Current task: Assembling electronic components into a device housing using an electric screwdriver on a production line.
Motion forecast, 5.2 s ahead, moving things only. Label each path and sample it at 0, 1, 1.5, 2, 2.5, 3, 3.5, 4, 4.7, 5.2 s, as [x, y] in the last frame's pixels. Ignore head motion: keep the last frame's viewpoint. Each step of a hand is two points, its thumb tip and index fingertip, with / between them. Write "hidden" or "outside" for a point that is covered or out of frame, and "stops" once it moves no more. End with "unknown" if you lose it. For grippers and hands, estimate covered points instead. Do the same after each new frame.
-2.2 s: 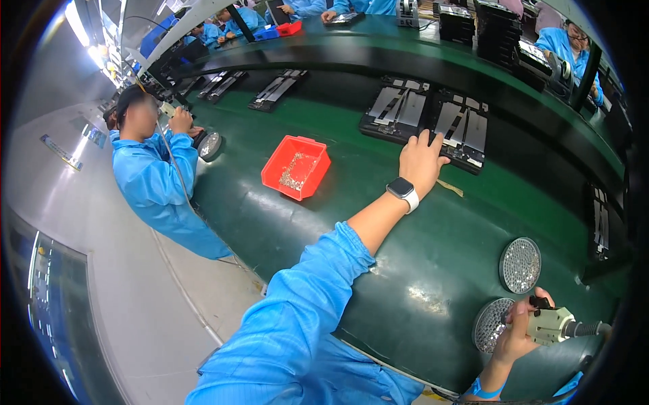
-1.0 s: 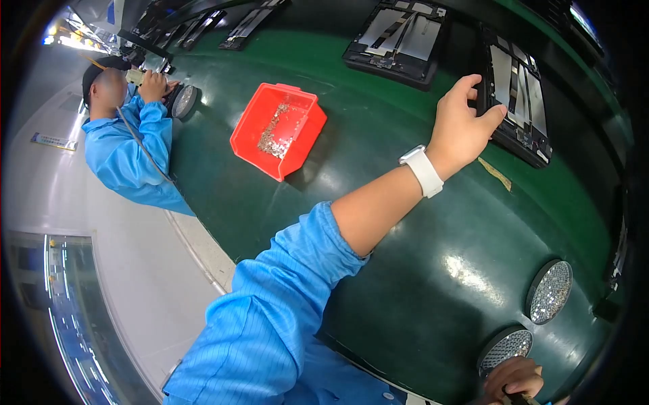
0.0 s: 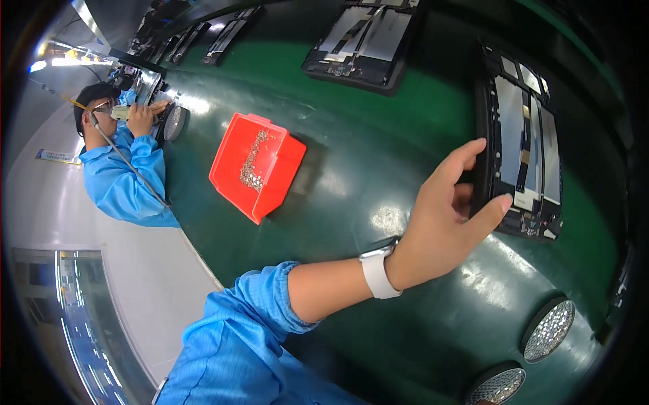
black tablet housing with silver panels: [520, 144] [518, 135] [517, 135] [486, 246] [487, 253] [489, 255] [487, 255] [491, 254] [486, 253] [485, 253]
left hand: [504, 202]/[482, 144] [505, 191]/[485, 136] [497, 180]/[479, 130] [428, 299]/[435, 241] [422, 310]/[433, 253] stops

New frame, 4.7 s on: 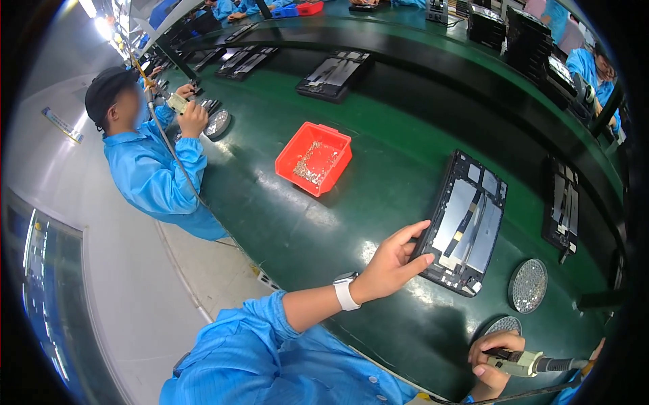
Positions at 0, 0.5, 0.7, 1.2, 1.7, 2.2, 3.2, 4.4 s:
pale green electric screwdriver: [517, 362] [518, 360] [517, 359] [530, 355] [574, 309] [572, 294] [588, 308] [568, 342]
black tablet housing with silver panels: [463, 223] [463, 223] [462, 223] [446, 217] [449, 222] [449, 222] [461, 231] [445, 237]
right hand: [475, 371]/[489, 344] [476, 368]/[491, 341] [476, 368]/[490, 341] [486, 347]/[498, 327] [553, 288]/[563, 275] [551, 274]/[560, 265] [571, 289]/[580, 277] [550, 325]/[562, 314]

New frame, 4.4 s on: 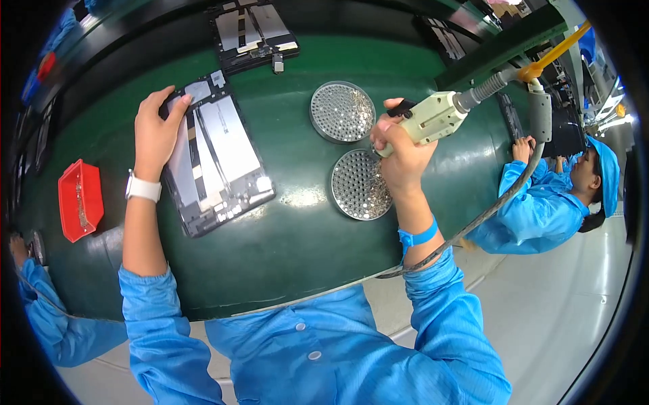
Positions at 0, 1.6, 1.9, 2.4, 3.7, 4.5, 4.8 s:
pale green electric screwdriver: [431, 119] [427, 153] [401, 197] [397, 188] [459, 177] [427, 185] [420, 184]
black tablet housing with silver panels: [213, 155] [224, 187] [226, 187] [227, 190] [226, 188] [225, 183] [219, 187]
left hand: [184, 100]/[169, 89] [280, 259]/[281, 246] [278, 254]/[274, 246] [280, 252]/[276, 242] [277, 250]/[273, 243] [273, 252]/[272, 241] [271, 255]/[268, 244]
right hand: [383, 124]/[389, 105] [346, 169]/[351, 125] [317, 223]/[313, 173] [327, 217]/[322, 163] [401, 183]/[402, 145] [361, 195]/[365, 163] [356, 196]/[361, 165]

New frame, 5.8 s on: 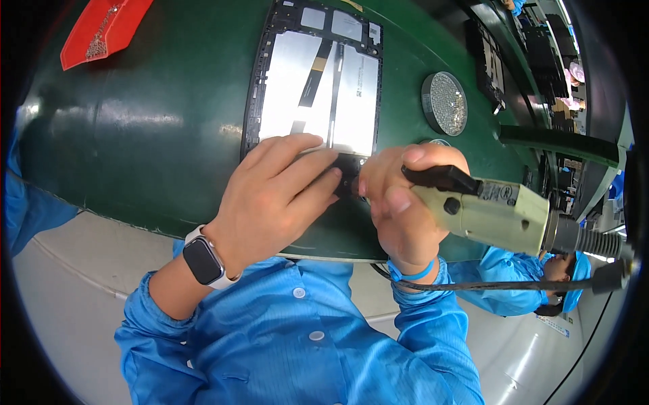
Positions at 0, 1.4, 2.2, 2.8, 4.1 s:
pale green electric screwdriver: [492, 213] [532, 202] [519, 205] [520, 212] [498, 189]
black tablet housing with silver panels: [316, 93] [368, 101] [445, 53] [442, 55] outside
left hand: [323, 195]/[329, 174] [288, 198]/[297, 169] [331, 129]/[351, 114] [330, 129]/[350, 114] outside
right hand: [387, 191]/[409, 151] [487, 173]/[499, 139] [476, 174]/[496, 147] [473, 178]/[494, 150] [453, 165]/[479, 144]

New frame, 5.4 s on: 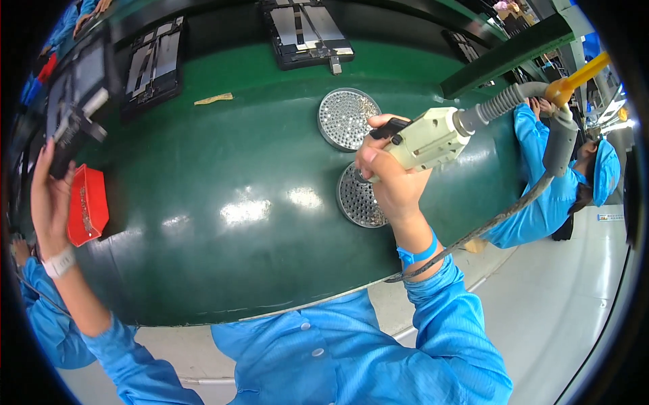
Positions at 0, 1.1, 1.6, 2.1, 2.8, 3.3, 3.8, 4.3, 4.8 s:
pale green electric screwdriver: [428, 140] [425, 137] [434, 151] [434, 173] [420, 175] [394, 177] [379, 177] [448, 196] [437, 194]
black tablet housing with silver panels: [79, 99] [244, 163] [242, 165] [240, 169] [237, 166] [237, 168] [244, 166] [248, 164] [250, 159]
left hand: [56, 143]/[63, 127] [274, 247]/[281, 237] [286, 235]/[287, 221] [286, 235]/[290, 224] [292, 231]/[290, 221] [290, 230]/[289, 218] stops
right hand: [373, 151]/[382, 121] [366, 147]/[373, 119] [370, 158]/[379, 128] [352, 185]/[361, 144] [339, 196]/[343, 151] [317, 196]/[319, 157] [308, 196]/[311, 159] [390, 201]/[399, 171] [374, 201]/[380, 169]

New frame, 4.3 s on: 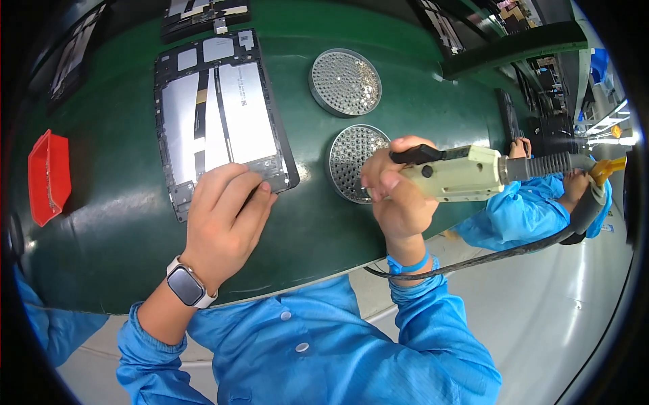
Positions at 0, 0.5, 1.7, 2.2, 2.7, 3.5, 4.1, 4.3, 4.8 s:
pale green electric screwdriver: [456, 174] [442, 171] [371, 142] [347, 154] [453, 133] [475, 121] [476, 106] [474, 73] [461, 63]
black tablet housing with silver panels: [219, 119] [227, 113] [186, 129] [182, 131] [212, 128] [225, 117] [221, 0] outside outside
black tablet housing with silver panels: [205, 14] [205, 14] [205, 14] [205, 14] [205, 14] [205, 14] [205, 14] [205, 14] [108, 28]
left hand: [265, 198]/[262, 190] [263, 199]/[262, 187] [247, 217]/[254, 195] [244, 203]/[247, 185] [249, 205]/[246, 189] [226, 211]/[217, 179] [203, 40]/[203, 18] [177, 12]/outside [87, 52]/[87, 64]
right hand: [387, 174]/[401, 140] [368, 174]/[378, 136] [261, 172]/[260, 126] [249, 181]/[238, 146] [355, 139]/[358, 84] [383, 119]/[397, 78] [408, 104]/[415, 74] [413, 65]/[415, 40] [399, 53]/[406, 36]

